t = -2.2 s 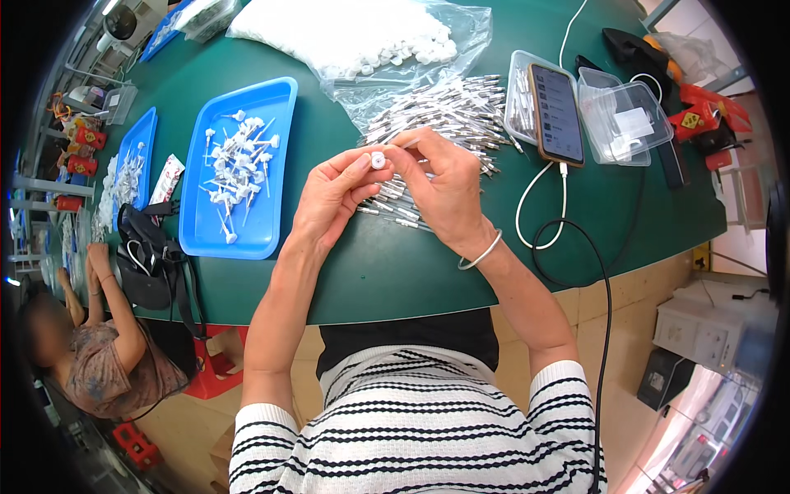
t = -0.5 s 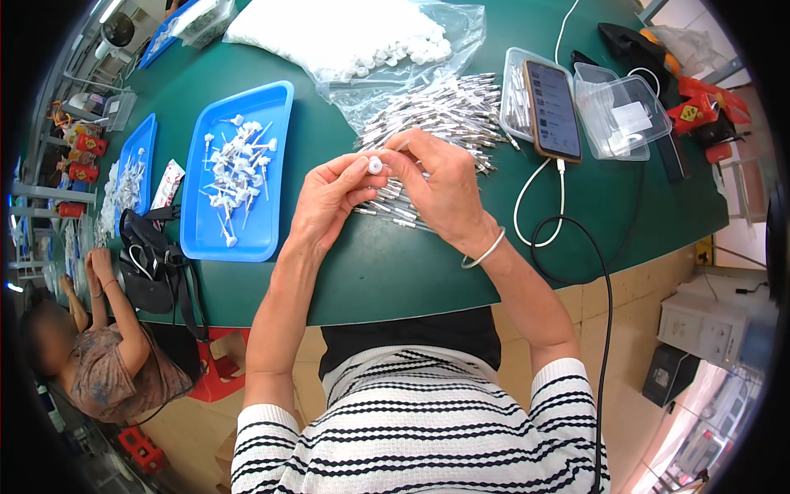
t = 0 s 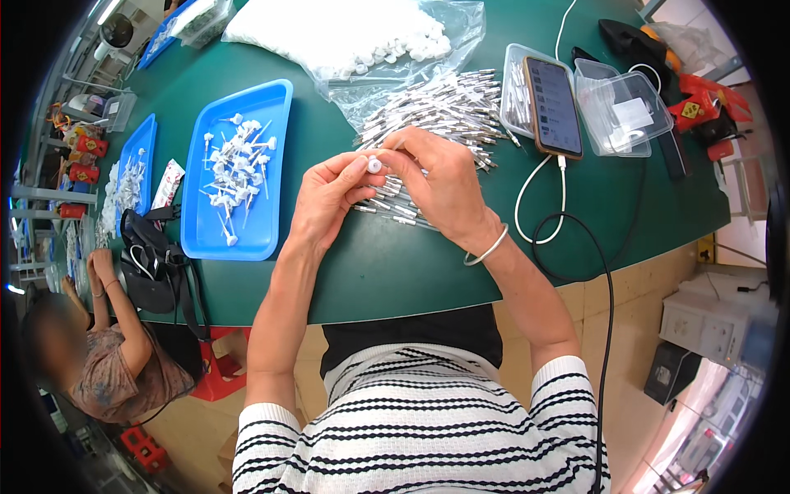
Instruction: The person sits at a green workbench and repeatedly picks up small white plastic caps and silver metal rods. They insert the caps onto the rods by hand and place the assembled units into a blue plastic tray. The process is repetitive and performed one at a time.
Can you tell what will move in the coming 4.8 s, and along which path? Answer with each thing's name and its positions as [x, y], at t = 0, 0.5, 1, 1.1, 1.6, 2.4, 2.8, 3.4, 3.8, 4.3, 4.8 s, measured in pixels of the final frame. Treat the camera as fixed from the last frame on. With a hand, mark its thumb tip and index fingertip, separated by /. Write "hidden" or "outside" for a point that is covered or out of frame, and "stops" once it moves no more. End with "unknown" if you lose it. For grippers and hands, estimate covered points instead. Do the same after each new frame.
thin silver metal rod: [395, 151] hidden hidden hidden [386, 146] [385, 159] [385, 161] [382, 163] [386, 163] stops
left hand: [362, 158]/[378, 153] [362, 158]/[377, 153] [362, 158]/[376, 153] [361, 158]/[376, 153] [362, 156]/[375, 147] [367, 166]/[370, 149] [366, 168]/[369, 151] [363, 171]/[364, 154] [370, 176]/[368, 160] [371, 176]/[362, 147] [359, 165]/[360, 160]
right hand: [386, 156]/[396, 155] [385, 159]/[391, 154] [385, 161]/[387, 151] [385, 160]/[389, 153] [384, 153]/[384, 152] [390, 162]/[399, 162] [386, 163]/[395, 164] [385, 164]/[384, 171] [386, 164]/[381, 176] [389, 161]/[383, 154] [384, 166]/[379, 155]

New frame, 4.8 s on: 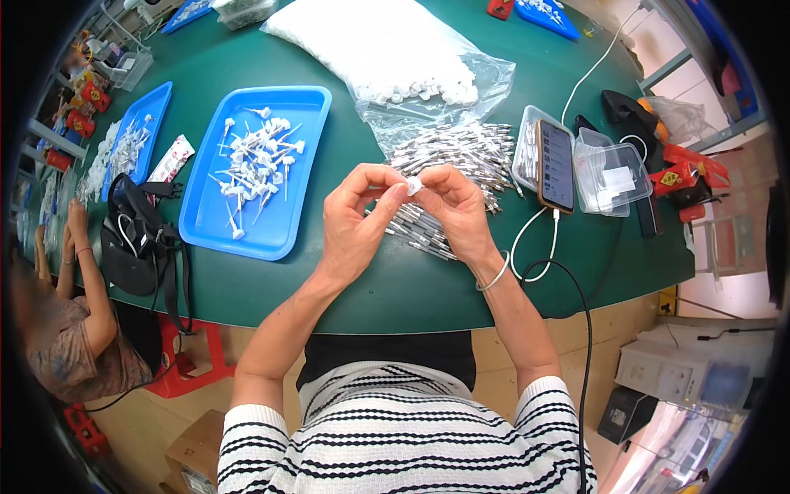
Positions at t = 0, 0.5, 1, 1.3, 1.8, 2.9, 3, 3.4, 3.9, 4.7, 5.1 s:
left hand: [401, 189]/[401, 183] [399, 190]/[400, 191] [398, 188]/[394, 191] [394, 187]/[396, 193] [397, 185]/[400, 186] [392, 177]/[400, 189] [396, 177]/[405, 189] [400, 184]/[403, 194] [392, 174]/[408, 177] [376, 196]/[381, 188] [372, 207]/[373, 200]
right hand: [419, 194]/[416, 183] [418, 198]/[418, 187] [414, 200]/[413, 189] [414, 202]/[412, 193] [418, 199]/[417, 186] [419, 196]/[421, 182] [417, 198]/[419, 185] [417, 199]/[414, 180] [447, 172]/[446, 145] stops

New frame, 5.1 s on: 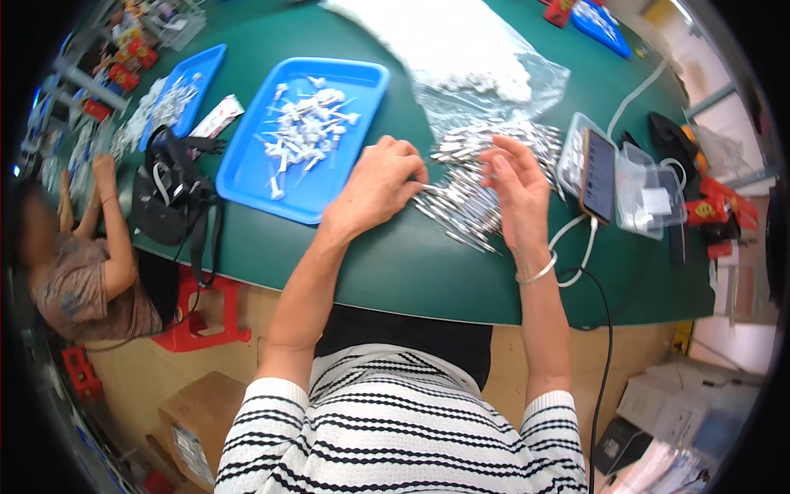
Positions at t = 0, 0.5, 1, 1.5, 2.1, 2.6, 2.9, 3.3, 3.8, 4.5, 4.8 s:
thin silver metal rod: hidden [444, 156] [570, 136] [543, 148] [503, 143] [500, 157] [502, 160] [500, 164] [499, 165] stops
left hand: [417, 187]/[420, 180] [430, 161]/[433, 143] [453, 113]/[458, 108] [449, 92]/[453, 88] [459, 167]/[462, 158] [460, 166]/[466, 156] [447, 164]/[458, 150] [449, 164]/[456, 149] [450, 164]/[458, 152] stops
right hand: [499, 158]/[495, 139] [470, 174]/[470, 145] [562, 134]/[555, 133] [542, 150]/[534, 138] [503, 148]/[496, 138] [497, 159]/[491, 150] [494, 164]/[490, 153] [488, 171]/[488, 159] [484, 168]/[487, 162] stops

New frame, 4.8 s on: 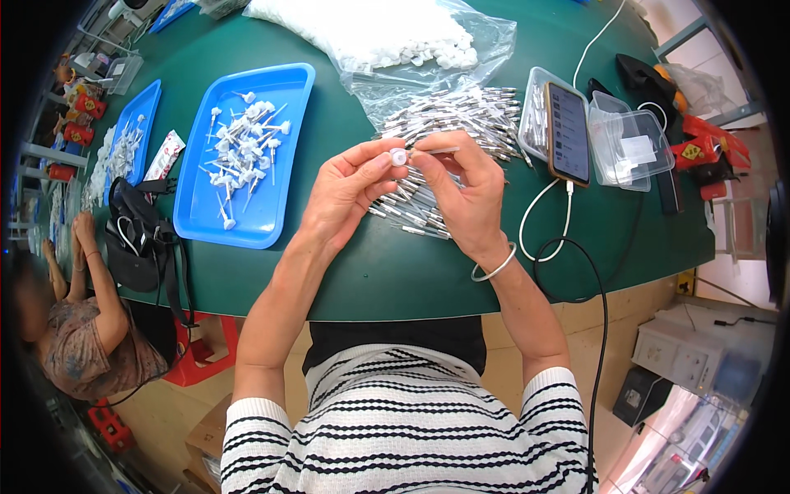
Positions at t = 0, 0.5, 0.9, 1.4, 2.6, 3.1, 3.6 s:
thin silver metal rod: [434, 151] [433, 151] [432, 151] [429, 154] [427, 157] [425, 155] [412, 162]
right hand: [420, 159]/[424, 149] [418, 158]/[422, 149] [418, 159]/[419, 149] [415, 161]/[416, 151] [419, 168]/[423, 161] [413, 166]/[414, 157] [419, 170]/[421, 167]

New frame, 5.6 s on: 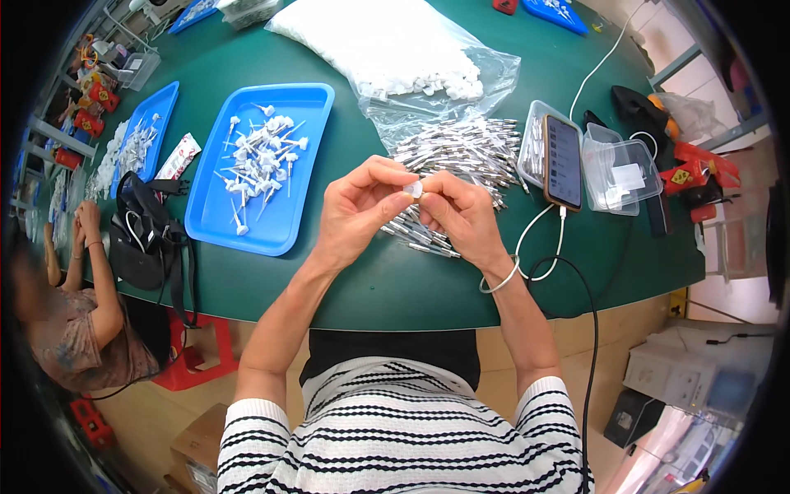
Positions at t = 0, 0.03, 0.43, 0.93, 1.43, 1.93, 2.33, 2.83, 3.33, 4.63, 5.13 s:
small white plastic cap: [415, 189] [415, 189] [414, 185] [409, 190] [409, 180] [413, 183] [411, 181] [411, 181] [413, 182] [414, 185] [379, 162]
left hand: [406, 200]/[410, 180] [407, 201]/[411, 182] [402, 193]/[413, 179] [395, 184]/[402, 175] [396, 183]/[393, 177] [397, 179]/[403, 185] [399, 183]/[392, 180] [392, 183]/[396, 174] [400, 191]/[399, 189] [389, 173]/[396, 188] [361, 151]/[368, 173]
right hand: [421, 197]/[416, 200] [421, 198]/[416, 201] [422, 193]/[413, 195] [417, 195]/[411, 195] [420, 191]/[422, 182] [420, 193]/[421, 183] [421, 191]/[424, 181] [422, 190]/[424, 179] [422, 190]/[425, 180] [420, 196]/[419, 185] [435, 174]/[438, 155]

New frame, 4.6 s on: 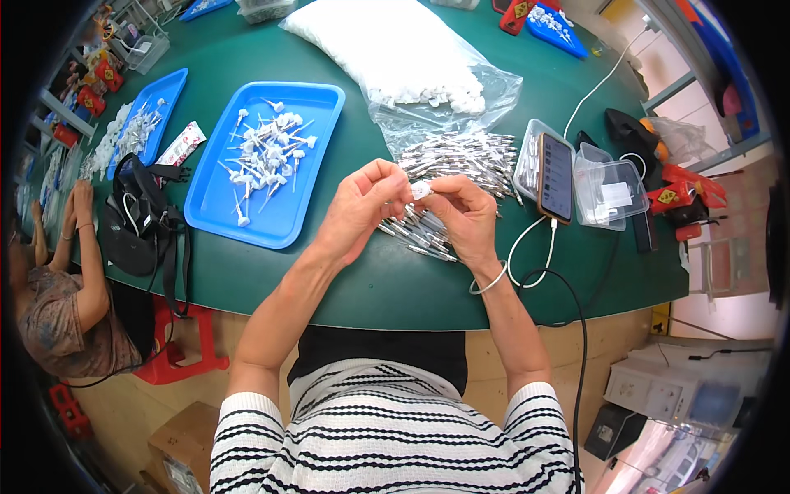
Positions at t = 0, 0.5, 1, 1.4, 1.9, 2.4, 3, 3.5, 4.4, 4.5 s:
small white plastic cap: [421, 189] [391, 164] hidden hidden hidden hidden hidden hidden hidden hidden
thin silver metal rod: hidden hidden [388, 206] [409, 208] [482, 181] [478, 170] [467, 163] [460, 172] [470, 179] [467, 179]
left hand: [400, 175]/[404, 190] [375, 151]/[379, 173] [366, 198]/[372, 190] [401, 203]/[396, 198] [440, 155]/[440, 164] [390, 94]/[393, 93] [423, 181]/[422, 178] [421, 189]/[425, 171] [419, 181]/[428, 174] [419, 180]/[428, 173]
right hand: [425, 200]/[425, 189] [441, 179]/[445, 162] [411, 218]/[424, 214] [418, 219]/[428, 215] [469, 187]/[466, 172] [469, 176]/[472, 168] [465, 164]/[451, 161] [454, 174]/[443, 170] [458, 182]/[458, 177] [457, 183]/[455, 177]

